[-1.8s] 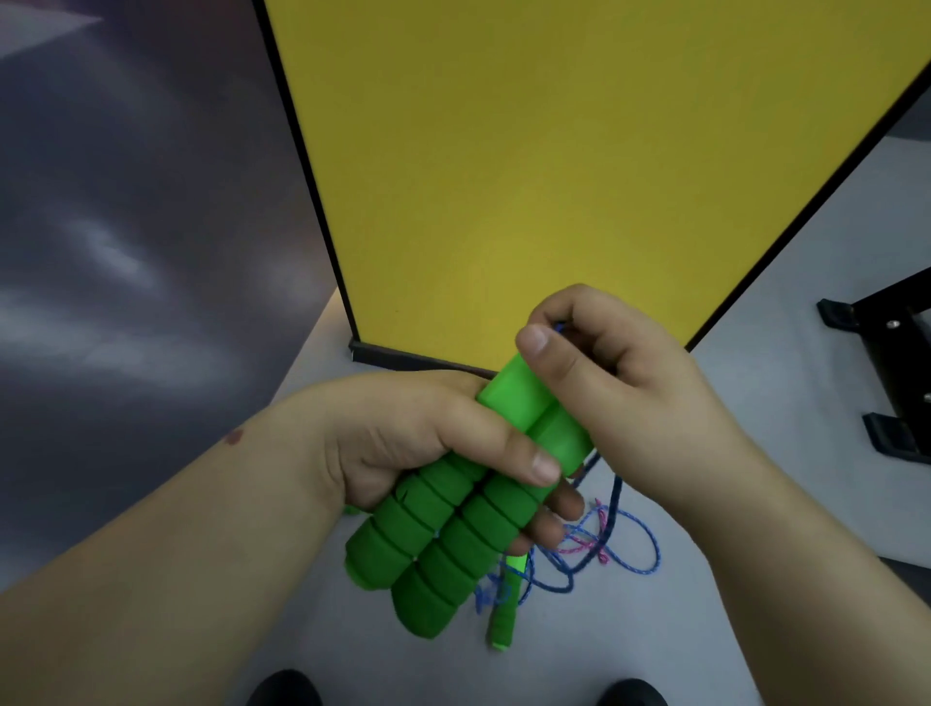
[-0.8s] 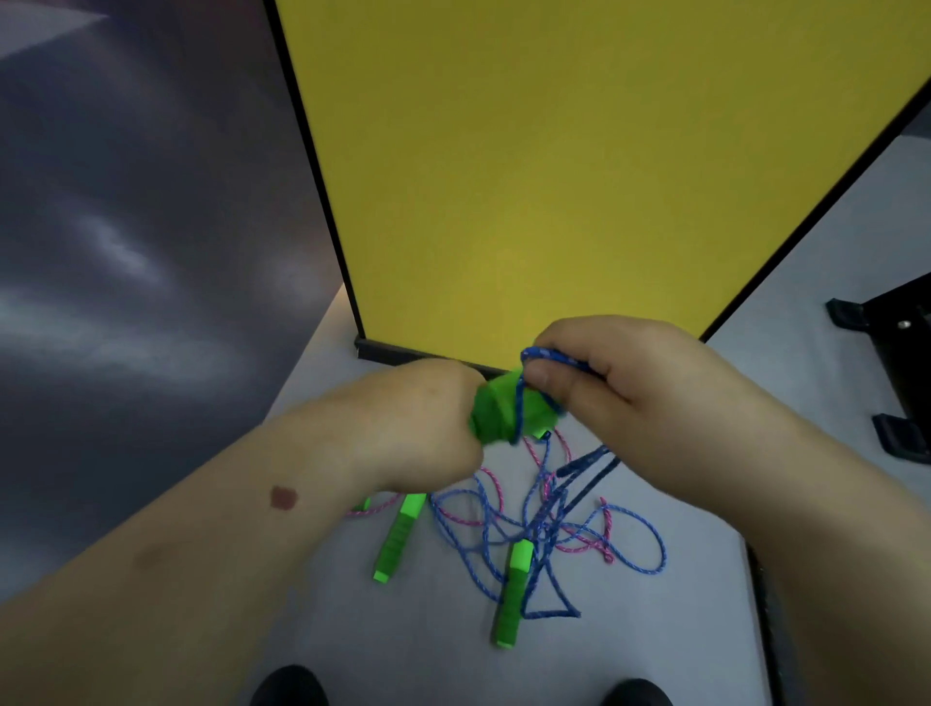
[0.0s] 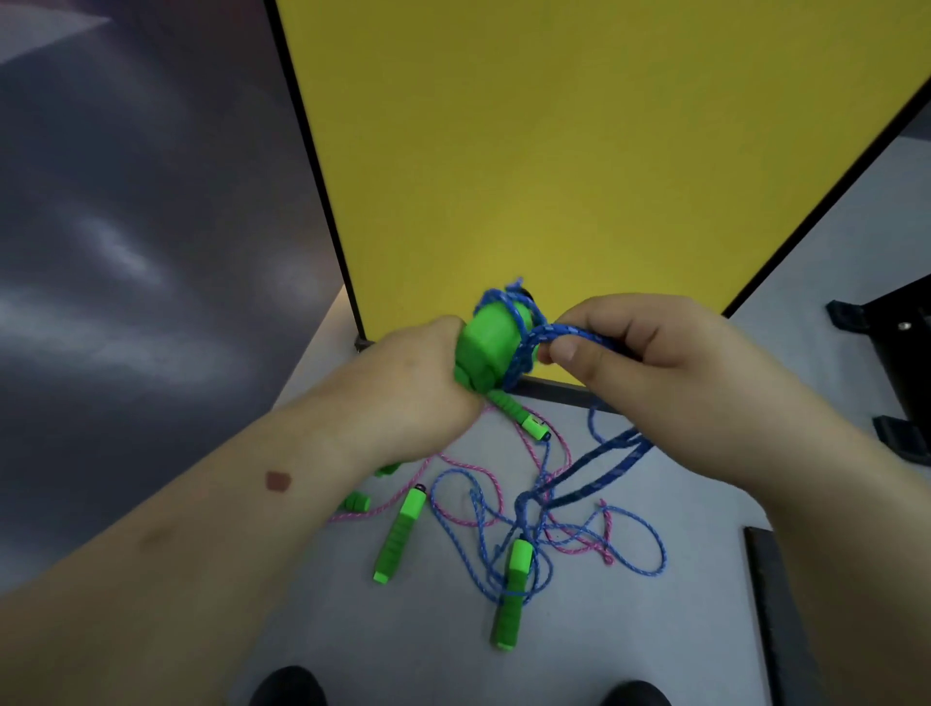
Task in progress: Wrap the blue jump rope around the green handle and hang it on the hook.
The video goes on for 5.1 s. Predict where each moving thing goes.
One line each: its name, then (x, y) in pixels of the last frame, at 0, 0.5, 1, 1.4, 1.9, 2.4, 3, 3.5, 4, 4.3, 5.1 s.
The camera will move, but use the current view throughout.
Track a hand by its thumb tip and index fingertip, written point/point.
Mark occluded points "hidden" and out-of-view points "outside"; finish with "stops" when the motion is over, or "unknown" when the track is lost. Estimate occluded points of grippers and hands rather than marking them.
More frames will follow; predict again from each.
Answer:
blue jump rope with green handles: (495, 342) (503, 340) (461, 298) (523, 443) (493, 319) (521, 399) (507, 280) (557, 437) (540, 264) (541, 330) (585, 408)
left hand: (479, 390)/(469, 374) (518, 403)/(550, 385) (446, 337)/(427, 306) (480, 462)/(547, 417) (477, 364)/(490, 325) (492, 419)/(525, 374) (482, 348)/(476, 287) (501, 439)/(565, 401) (512, 319)/(511, 273) (508, 361)/(505, 321) (552, 400)/(556, 351)
right hand: (551, 344)/(547, 369) (540, 346)/(535, 382) (568, 361)/(534, 351) (543, 318)/(536, 334) (532, 356)/(535, 388) (539, 348)/(542, 360) (545, 353)/(531, 404) (571, 380)/(584, 373) (552, 391)/(550, 406) (558, 388)/(568, 395) (559, 325)/(583, 312)

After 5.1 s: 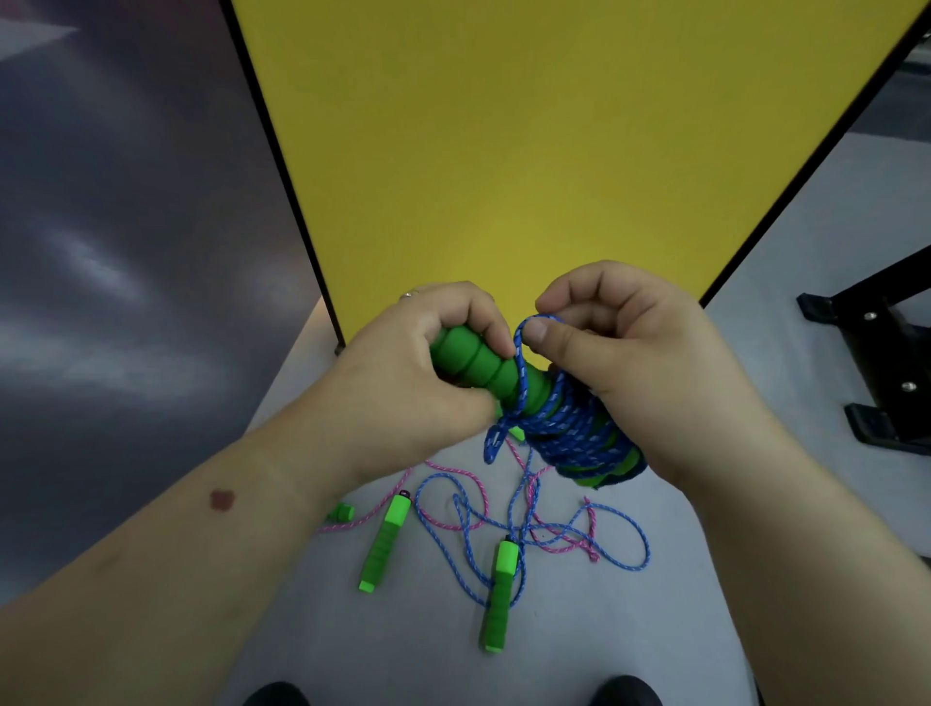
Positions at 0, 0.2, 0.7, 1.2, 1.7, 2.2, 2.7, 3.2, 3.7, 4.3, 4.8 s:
blue jump rope with green handles: (545, 408) (547, 407) (518, 418) (501, 366) (505, 370) (527, 424) (498, 442) (489, 376) (489, 365) (492, 355) (500, 450)
left hand: (513, 401)/(515, 353) (523, 367)/(515, 302) (512, 368)/(494, 291) (478, 299)/(453, 311) (493, 307)/(447, 328) (504, 405)/(516, 343) (468, 408)/(523, 371) (536, 388)/(501, 365) (546, 394)/(508, 314) (462, 326)/(458, 296) (457, 308)/(469, 333)
right hand: (518, 327)/(541, 314) (525, 327)/(544, 320) (524, 330)/(517, 324) (564, 292)/(546, 283) (547, 350)/(518, 237) (539, 332)/(478, 271) (514, 349)/(506, 311) (527, 371)/(514, 335) (532, 345)/(501, 339) (523, 319)/(505, 317) (520, 353)/(512, 348)

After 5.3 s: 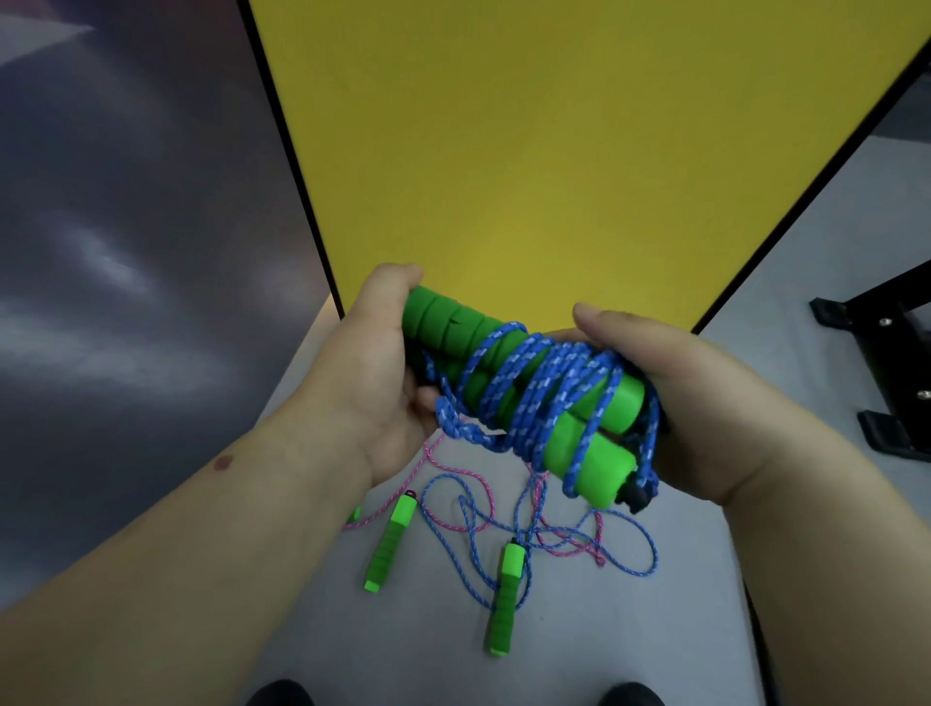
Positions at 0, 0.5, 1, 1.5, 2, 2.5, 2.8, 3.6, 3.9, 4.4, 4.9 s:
blue jump rope with green handles: (531, 393) (536, 331) (492, 348) (502, 352) (509, 358) (503, 366) (494, 332) (525, 364) (513, 354) (509, 341) (539, 314)
left hand: (430, 267)/(449, 316) (454, 276)/(474, 298) (475, 316)/(467, 318) (453, 314)/(435, 327) (479, 322)/(474, 311) (485, 348)/(496, 357) (464, 337)/(494, 326) (525, 349)/(519, 288) (509, 406)/(518, 305) (512, 388)/(515, 302) (562, 363)/(553, 308)
right hand: (574, 315)/(522, 360) (598, 286)/(548, 308) (505, 341)/(502, 341) (583, 276)/(565, 296) (574, 282)/(563, 300) (580, 281)/(567, 291) (599, 290)/(604, 241) (580, 308)/(554, 269) (571, 312)/(554, 297) (564, 314)/(552, 335) (566, 316)/(556, 321)

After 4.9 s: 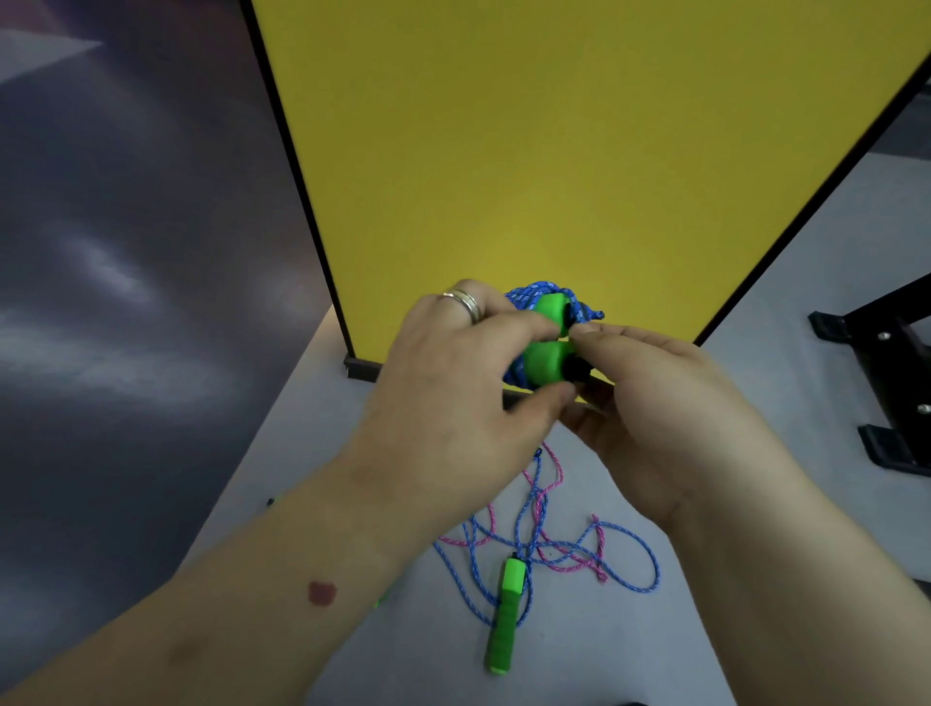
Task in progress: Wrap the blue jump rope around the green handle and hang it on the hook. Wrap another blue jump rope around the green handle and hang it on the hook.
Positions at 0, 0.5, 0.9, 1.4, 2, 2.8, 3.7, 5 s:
blue jump rope with green handles: (541, 332) (519, 341) (515, 415) (506, 388) hidden hidden hidden hidden
left hand: (564, 381)/(555, 326) (519, 335)/(528, 332) (502, 350)/(525, 368) (506, 320)/(521, 325) unknown
right hand: (568, 333)/(558, 339) (557, 327)/(540, 325) (541, 363)/(518, 367) (540, 325)/(529, 336) unknown

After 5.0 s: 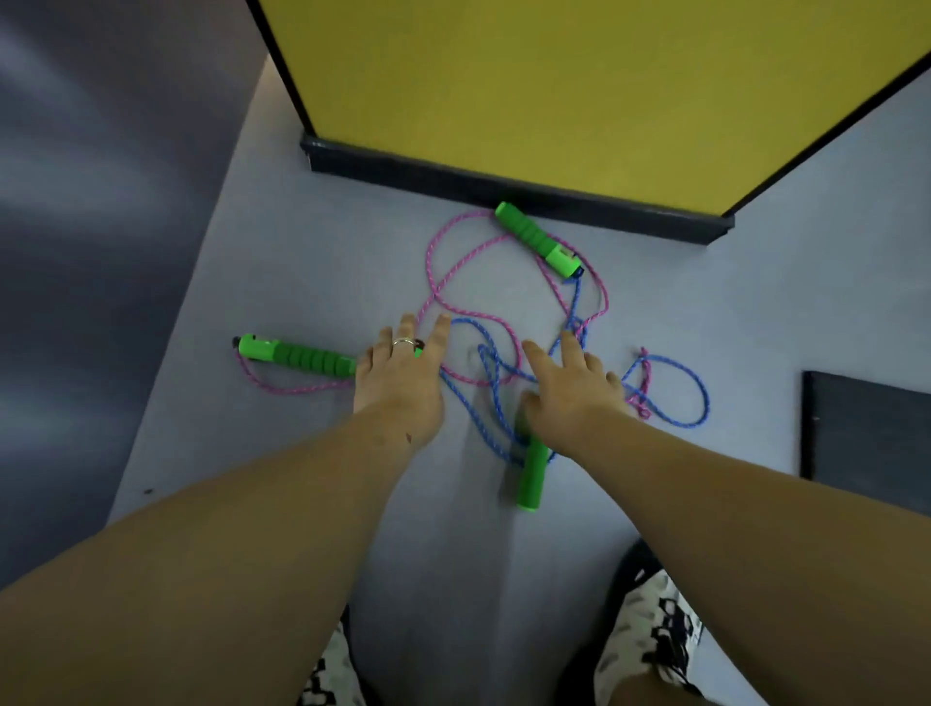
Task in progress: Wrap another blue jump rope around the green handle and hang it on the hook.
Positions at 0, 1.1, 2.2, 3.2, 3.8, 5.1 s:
blue jump rope with green handles: (532, 437) (619, 182) (616, 291) hidden hidden hidden
left hand: (428, 387)/(439, 312) (561, 175)/(590, 21) (605, 265)/(646, 210) outside unknown
right hand: (535, 392)/(531, 344) (624, 170)/(651, 13) (618, 252)/(673, 124) (826, 53)/(706, 177) (929, 51)/(840, 151) (875, 59)/(826, 66)

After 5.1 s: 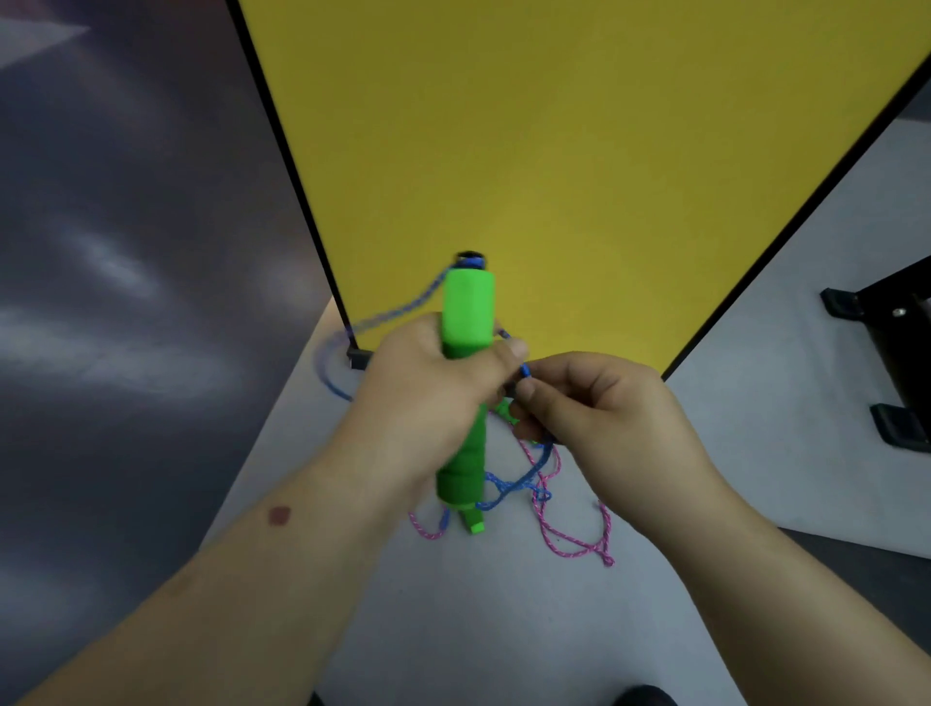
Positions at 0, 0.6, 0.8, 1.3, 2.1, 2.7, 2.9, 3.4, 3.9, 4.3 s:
blue jump rope with green handles: (465, 349) (468, 348) (418, 317) (442, 333) (460, 339) (410, 333) (486, 361) (374, 300) (291, 278) (342, 298)
left hand: (523, 341)/(507, 342) (530, 339)/(505, 324) (473, 308)/(449, 294) (501, 327)/(479, 305) (524, 324)/(495, 332) (447, 276)/(440, 281) (551, 346)/(523, 338) (424, 275)/(393, 258) (342, 243)/(309, 229) (375, 281)/(357, 254)
right hand: (528, 388)/(514, 391) (520, 384)/(504, 396) (525, 403)/(507, 408) (521, 400)/(502, 401) (528, 379)/(509, 391) (520, 403)/(524, 394) (526, 378)/(530, 379) (581, 374)/(570, 366) (637, 364)/(601, 361) (563, 370)/(557, 383)

